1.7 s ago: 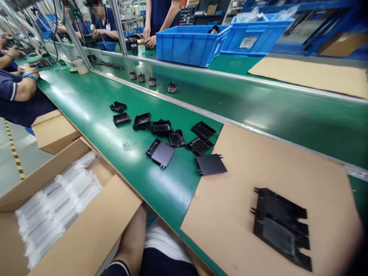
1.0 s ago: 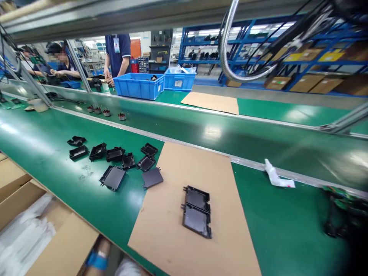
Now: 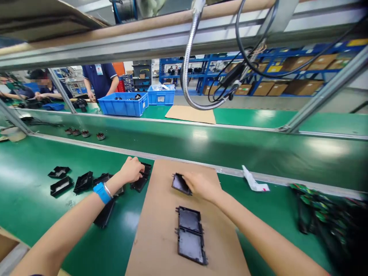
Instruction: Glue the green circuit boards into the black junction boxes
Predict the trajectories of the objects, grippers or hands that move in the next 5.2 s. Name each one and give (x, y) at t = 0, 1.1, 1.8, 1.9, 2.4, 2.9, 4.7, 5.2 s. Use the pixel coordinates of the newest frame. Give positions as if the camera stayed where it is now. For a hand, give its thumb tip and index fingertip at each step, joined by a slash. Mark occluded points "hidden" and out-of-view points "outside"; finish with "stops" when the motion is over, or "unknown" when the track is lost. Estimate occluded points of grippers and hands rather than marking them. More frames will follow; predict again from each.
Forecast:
black junction box: (181, 184) (188, 210) (194, 211) stops
black junction box: (139, 182) (202, 188) (202, 188) (205, 193) (198, 196) (197, 191) hidden hidden
black junction box: (146, 169) hidden (201, 170) (204, 177) (188, 180) (190, 176) hidden hidden
right hand: (184, 179)/(177, 178) (198, 257)/(188, 210) (214, 266)/(193, 217) (210, 259)/(196, 214) (205, 261)/(199, 213) (197, 243)/(194, 209) unknown

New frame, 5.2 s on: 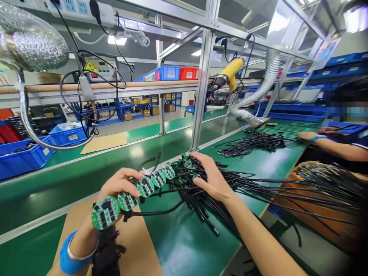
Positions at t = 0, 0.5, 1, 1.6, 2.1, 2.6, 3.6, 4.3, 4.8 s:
round green circuit board with cables: (168, 172) (150, 180) (128, 157) (119, 154) (98, 170) (83, 189) (104, 214) (98, 203) (97, 202)
round green circuit board with cables: (158, 178) (137, 180) (117, 158) (111, 154) (93, 176) (80, 196) (104, 241) (104, 241) (103, 231)
round green circuit board with cables: (145, 186) (124, 181) (98, 161) (95, 157) (75, 186) (63, 207) (100, 263) stops
round green circuit board with cables: (127, 201) (109, 183) (78, 165) (77, 160) (55, 196) (42, 222) outside stops
round green circuit board with cables: (105, 213) (93, 185) (59, 169) (64, 159) (38, 205) (24, 240) hidden hidden hidden
left hand: (133, 194)/(140, 196) (117, 177)/(118, 178) (100, 167)/(92, 164) (95, 166)/(89, 160) (75, 192)/(111, 180) (62, 240)/(87, 215) (71, 246)/(67, 262) (72, 229)/(73, 228) (84, 246)/(85, 251)
right hand: (194, 183)/(188, 162) (172, 194)/(171, 184) (153, 166)/(164, 174) (138, 150)/(142, 149) (111, 141)/(116, 150) (101, 162)/(109, 161) (108, 219)/(106, 209) (116, 197)/(115, 199) (109, 235)/(107, 222)

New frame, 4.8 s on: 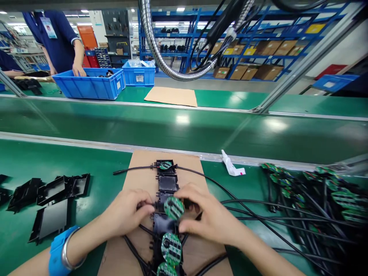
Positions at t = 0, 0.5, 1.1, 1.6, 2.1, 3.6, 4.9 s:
round green circuit board with cables: (174, 208) (169, 183) stops
round green circuit board with cables: (171, 248) (171, 248) (170, 211) (171, 204) (169, 200) stops
round green circuit board with cables: (167, 271) (167, 271) (167, 271) (167, 271) outside (164, 229) (164, 229)
round green circuit board with cables: hidden hidden hidden hidden hidden outside (160, 263)
left hand: (151, 205)/(150, 208) (152, 189)/(153, 186) (152, 205)/(152, 207) (151, 200)/(147, 205) (152, 269)/(152, 252) (138, 264)/(140, 270) (120, 250)/(124, 252)
right hand: (180, 217)/(179, 200) (188, 190)/(186, 191) (187, 223)/(183, 213) (198, 205)/(197, 212) outside/(178, 273) outside (195, 254)/(192, 261)

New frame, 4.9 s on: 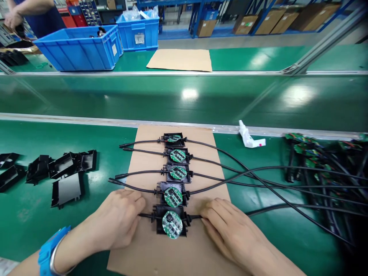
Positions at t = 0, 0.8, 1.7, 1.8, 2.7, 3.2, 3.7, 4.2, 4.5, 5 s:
white glue tube: (249, 137) (250, 135) (192, 160) (191, 163) (196, 155) (193, 160) (195, 126) (172, 121) (169, 124) (174, 125)
left hand: (134, 215)/(138, 216) (189, 188)/(185, 186) (191, 164)/(190, 171) (190, 166)/(193, 172) (199, 164)/(198, 163) (200, 168)/(198, 165) (193, 169)/(192, 168) (180, 162)/(181, 146) (179, 163)/(179, 147) (178, 164)/(179, 149)
right hand: (206, 219)/(203, 223) (235, 134)/(241, 136) (192, 169)/(196, 183) (192, 169)/(197, 185) (199, 165)/(207, 163) (199, 167)/(205, 169) (194, 132)/(195, 135) (170, 124)/(178, 127) (168, 127)/(175, 127) (173, 128)/(181, 130)

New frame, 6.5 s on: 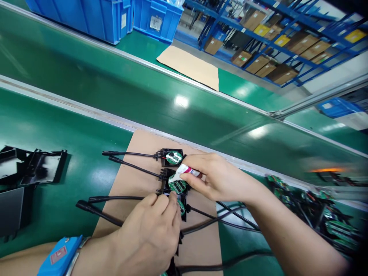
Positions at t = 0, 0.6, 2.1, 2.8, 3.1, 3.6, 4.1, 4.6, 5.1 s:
white glue tube: (185, 171) (198, 180) (188, 214) (191, 202) (202, 230) (165, 251) (182, 265) (178, 242) outside
left hand: (174, 231)/(179, 204) (173, 227)/(179, 204) (146, 265)/(171, 233) (144, 262)/(170, 232) outside/(167, 265) outside outside outside outside
right hand: (183, 174)/(192, 180) (195, 183)/(198, 188) (187, 214)/(196, 221) (188, 205)/(195, 209) (199, 230)/(202, 233) (169, 251)/(175, 252) (187, 265)/(190, 266) (182, 242)/(185, 244) outside

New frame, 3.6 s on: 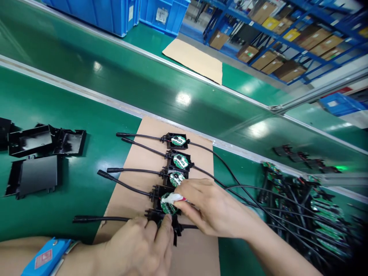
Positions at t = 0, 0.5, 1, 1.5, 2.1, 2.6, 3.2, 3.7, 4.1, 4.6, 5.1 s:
white glue tube: (175, 199) (188, 207) (184, 196) (171, 243) (177, 255) (177, 238) (172, 235) (255, 173) (247, 155) (259, 166) (259, 166)
left hand: (164, 243)/(172, 228) (163, 245)/(172, 230) (165, 246)/(172, 231) outside/(157, 272) outside/(158, 268) outside/(157, 267) outside/(157, 266) outside/(158, 272) outside/(155, 267) (136, 246)/(154, 241) (143, 237)/(145, 232)
right hand: (177, 202)/(181, 206) (191, 211)/(193, 215) (187, 199)/(189, 203) (177, 245)/(174, 244) (186, 256)/(185, 258) (182, 241)/(182, 243) (175, 236)/(176, 238) (252, 168)/(252, 175) (245, 148)/(244, 148) (267, 166)/(262, 163) (207, 256)/(194, 248)

